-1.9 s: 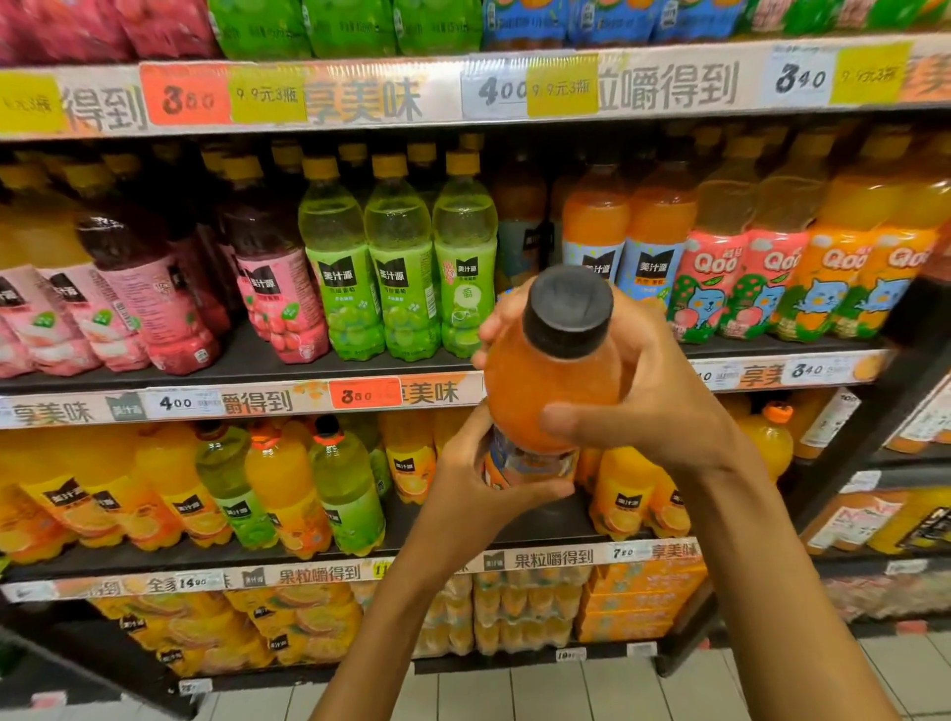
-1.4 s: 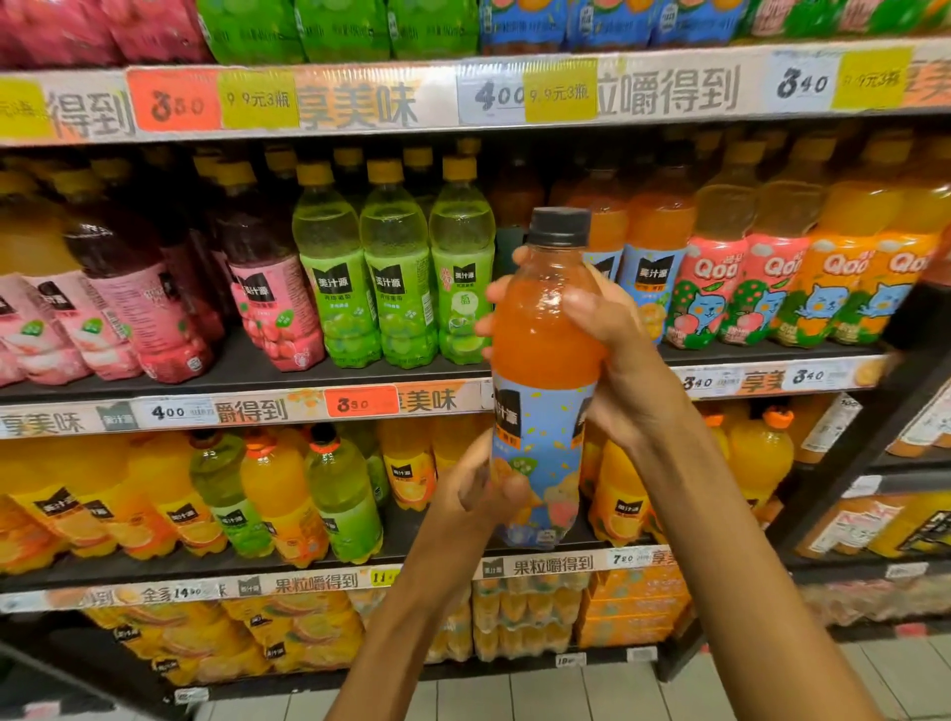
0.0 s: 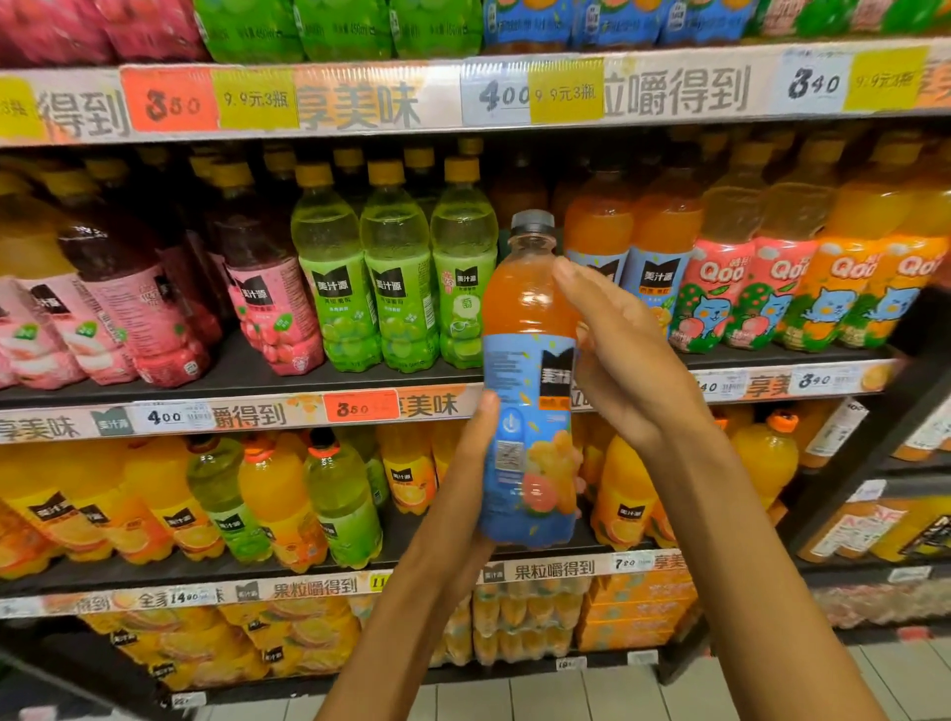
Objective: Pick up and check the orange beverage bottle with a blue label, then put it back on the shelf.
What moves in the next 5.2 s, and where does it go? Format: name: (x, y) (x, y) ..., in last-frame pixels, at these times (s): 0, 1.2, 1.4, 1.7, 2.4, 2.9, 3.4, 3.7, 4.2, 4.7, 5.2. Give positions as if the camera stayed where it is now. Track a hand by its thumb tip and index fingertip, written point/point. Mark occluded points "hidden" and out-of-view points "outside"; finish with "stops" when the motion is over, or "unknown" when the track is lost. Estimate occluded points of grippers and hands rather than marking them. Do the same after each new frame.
orange juice bottle with blue label: (530, 384) (538, 272) (536, 280) (530, 284) (530, 267) stops
orange juice bottle with blue label: (599, 247) (599, 247) (599, 247) (599, 247) (599, 247) (599, 247) (600, 267) (625, 287) (615, 389) (547, 405) (547, 424)
left hand: (503, 389)/(571, 426) (545, 341)/(502, 310) (547, 357)/(496, 310) (548, 358)/(494, 319) (547, 347)/(499, 316) (542, 350)/(501, 315) (567, 368)/(523, 314) (606, 375)/(539, 301) (624, 463)/(600, 453) (512, 433)/(566, 462) (517, 420)/(569, 434)
right hand: (550, 263)/(515, 267) (536, 218)/(559, 186) (530, 233)/(557, 197) (522, 242)/(562, 199) (528, 258)/(568, 216) (568, 221)/(615, 189) (567, 268)/(639, 199) (585, 273)/(633, 224) (648, 252)/(591, 263) (572, 264)/(539, 286) (549, 286)/(528, 305)

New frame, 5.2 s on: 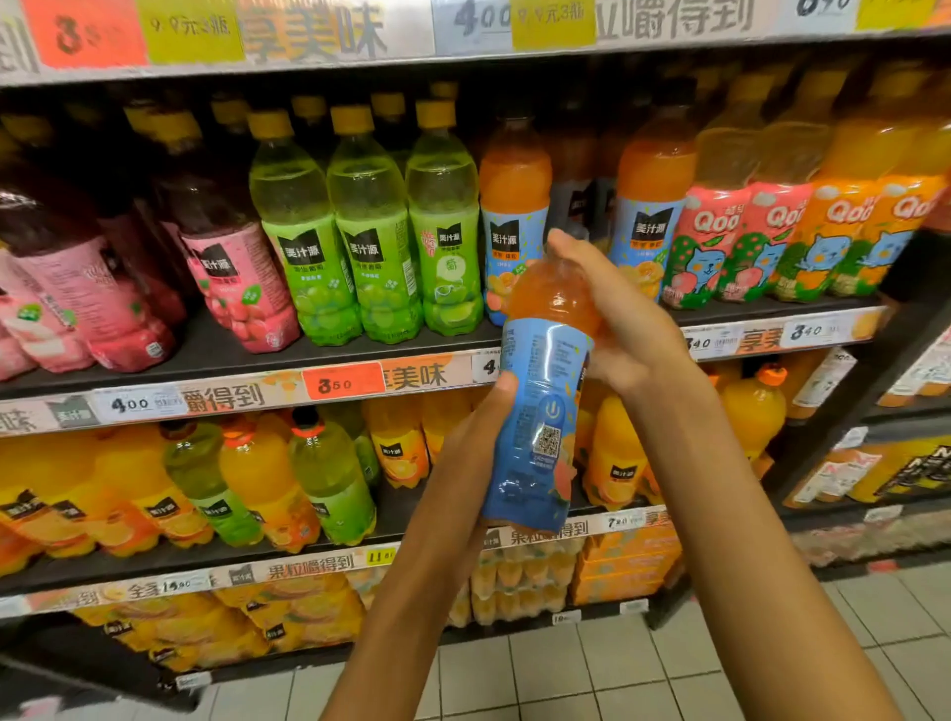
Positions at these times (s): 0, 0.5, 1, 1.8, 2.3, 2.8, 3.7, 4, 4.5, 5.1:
orange juice bottle with blue label: (542, 389) (597, 380) (636, 354) (610, 389) (599, 379) (608, 343) (670, 333) (644, 331) (633, 340) (644, 345)
left hand: (512, 386)/(566, 398) (557, 402)/(594, 405) (627, 423)/(615, 419) (605, 371)/(632, 399) (592, 410)/(628, 388) (625, 429)/(594, 385) (620, 462)/(611, 376) (598, 394)/(603, 381) (537, 379)/(604, 381) (542, 370)/(599, 375)
right hand: (539, 242)/(517, 265) (555, 243)/(548, 268) (597, 194)/(552, 226) (552, 273)/(533, 297) (541, 268)/(516, 287) (580, 204)/(553, 212) (613, 245)/(576, 239) (590, 196)/(574, 232) (611, 194)/(559, 223) (616, 188)/(570, 217)

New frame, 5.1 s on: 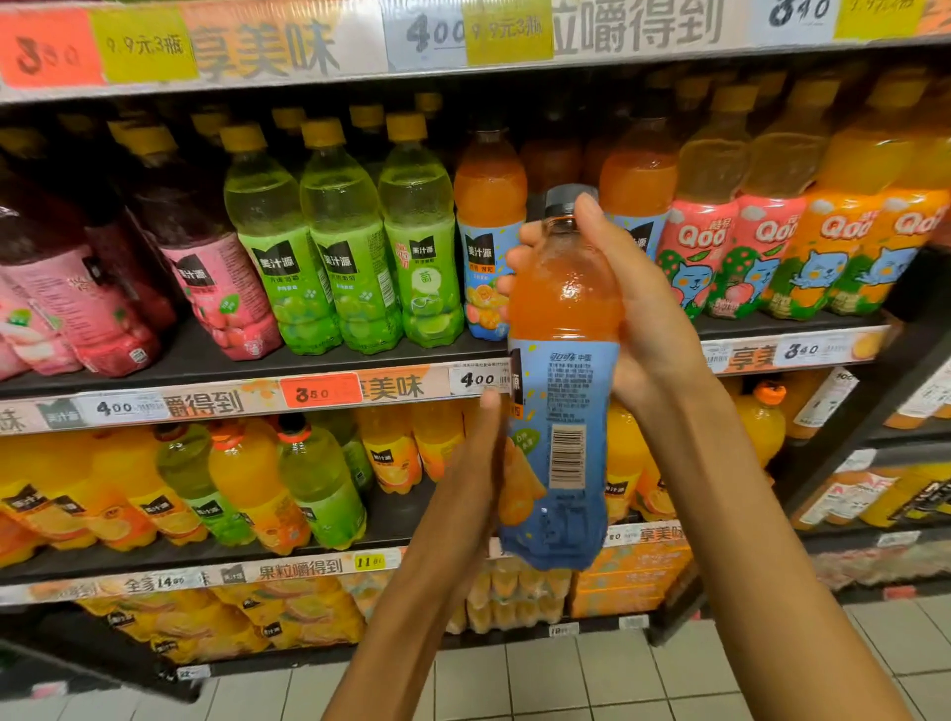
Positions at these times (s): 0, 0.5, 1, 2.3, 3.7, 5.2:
orange juice bottle with blue label: (562, 381) (564, 390) (569, 375) (569, 358) (550, 389) (575, 377)
left hand: (495, 392)/(563, 395) (512, 416)/(598, 420) (546, 413)/(553, 489) (582, 452)/(565, 406) (552, 432)/(593, 419) (544, 476)/(551, 418)
right hand: (571, 206)/(522, 237) (583, 207)/(532, 250) (569, 231)/(539, 252) (568, 234)/(546, 224) (540, 276)/(520, 304) (610, 286)/(547, 238)

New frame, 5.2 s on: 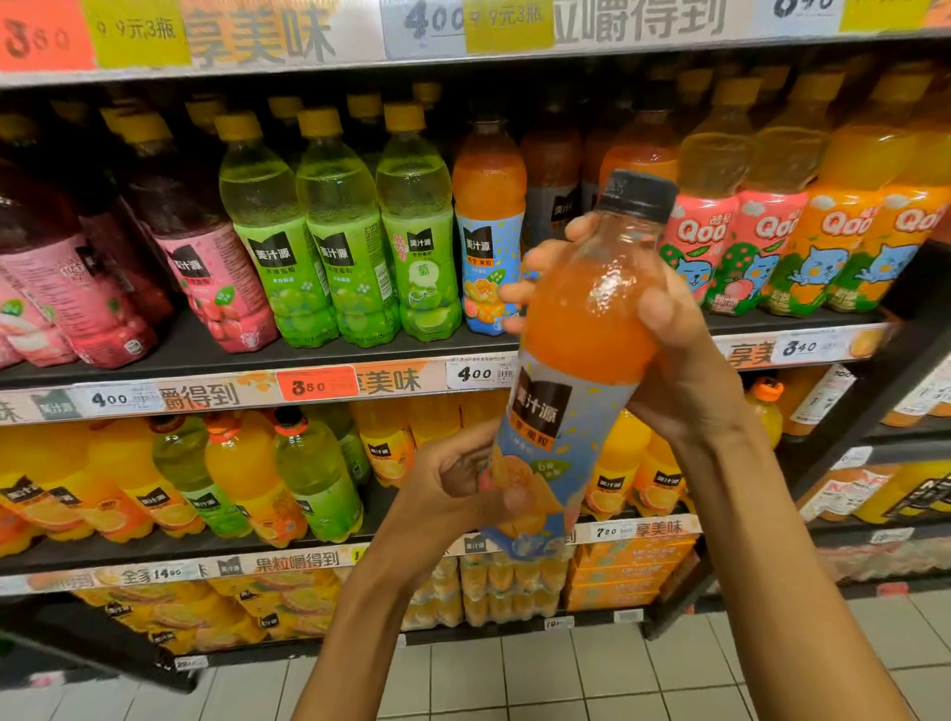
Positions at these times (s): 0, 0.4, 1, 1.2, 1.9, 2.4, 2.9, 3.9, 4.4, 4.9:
orange juice bottle with blue label: (572, 372) (559, 351) (566, 344) (558, 332) (555, 356) (532, 384) (550, 370) (548, 381) (553, 400) (548, 371)
left hand: (539, 471)/(548, 413) (526, 428)/(549, 416) (499, 412)/(563, 415) (557, 417)/(548, 399) (537, 400)/(581, 387) (475, 401)/(585, 404) (556, 435)/(592, 408) (570, 478)/(538, 408) (574, 512)/(561, 438) (545, 462)/(571, 432)
right hand: (607, 279)/(545, 231) (562, 239)/(540, 229) (600, 210)/(542, 229) (591, 209)/(551, 212) (571, 212)/(533, 234) (535, 276)/(499, 299) (560, 242)/(530, 263) (537, 225)/(528, 243) (566, 199)/(502, 214) (588, 174)/(525, 199)

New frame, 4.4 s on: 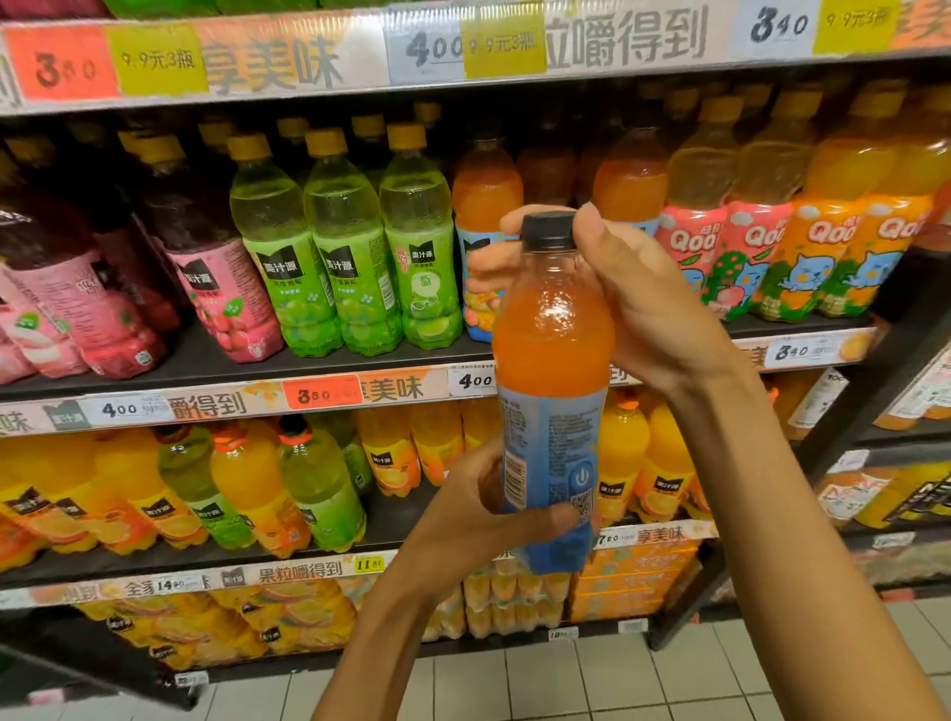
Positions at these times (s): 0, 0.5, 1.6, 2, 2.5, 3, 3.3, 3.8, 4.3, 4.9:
orange juice bottle with blue label: (551, 401) (546, 374) (564, 392) (569, 377) (562, 343) (642, 302) (630, 285) (581, 257) (574, 243) (558, 235)
left hand: (573, 510)/(559, 439) (544, 458)/(569, 434) (562, 429)/(613, 424) (578, 426)/(595, 424) (560, 412)/(585, 412) (626, 380)/(602, 345) (635, 385)/(572, 330) (584, 343)/(543, 305) (583, 323)/(533, 292) (574, 311)/(519, 293)
right hand: (560, 212)/(500, 227) (581, 188)/(522, 212) (555, 235)/(515, 280) (559, 213)/(528, 256) (583, 202)/(546, 212) (663, 194)/(647, 151) (635, 199)/(645, 152) (574, 177)/(589, 136) (579, 193)/(612, 160) (563, 213)/(598, 179)

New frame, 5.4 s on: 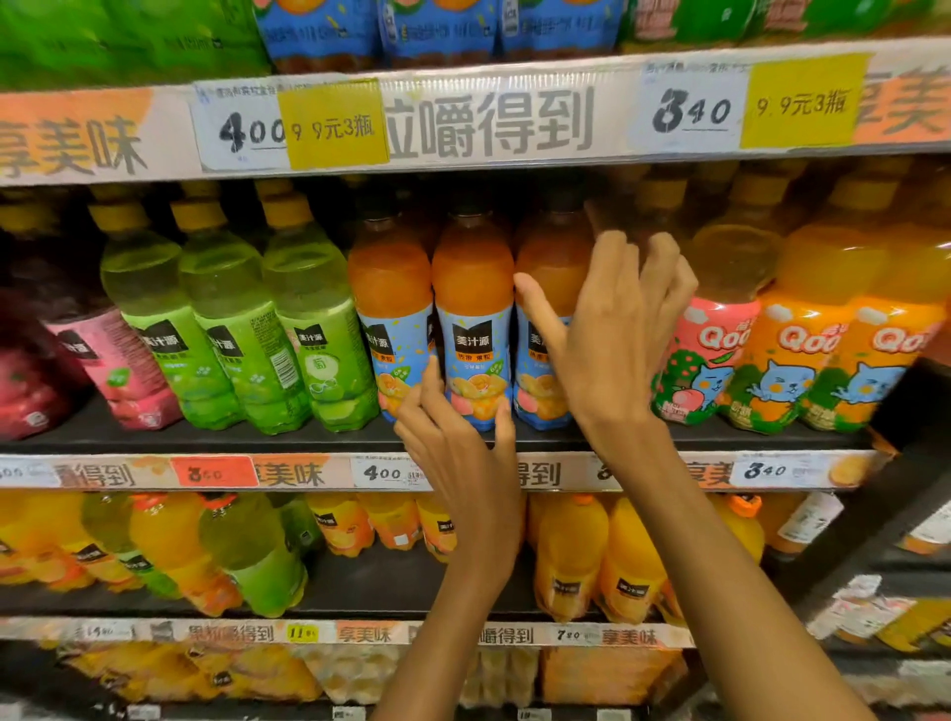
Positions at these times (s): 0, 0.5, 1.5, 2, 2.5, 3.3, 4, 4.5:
orange juice bottle with blue label: (550, 317) (568, 357) (567, 512) (546, 524) (534, 528) (539, 457) (570, 513) (540, 493)
left hand: (506, 399)/(436, 362) (558, 464)/(506, 377) (529, 520)/(565, 675) (541, 559)/(615, 582) (476, 655)/(602, 537) (563, 588)/(523, 471) (568, 632)/(543, 487) (506, 569)/(557, 530)
right hand: (531, 262)/(599, 257) (513, 341)/(566, 286) (580, 270)/(523, 311) (548, 320)/(485, 354) (530, 365)/(498, 398) (575, 297)/(521, 316) (597, 392)/(512, 336) (598, 276)/(523, 296)

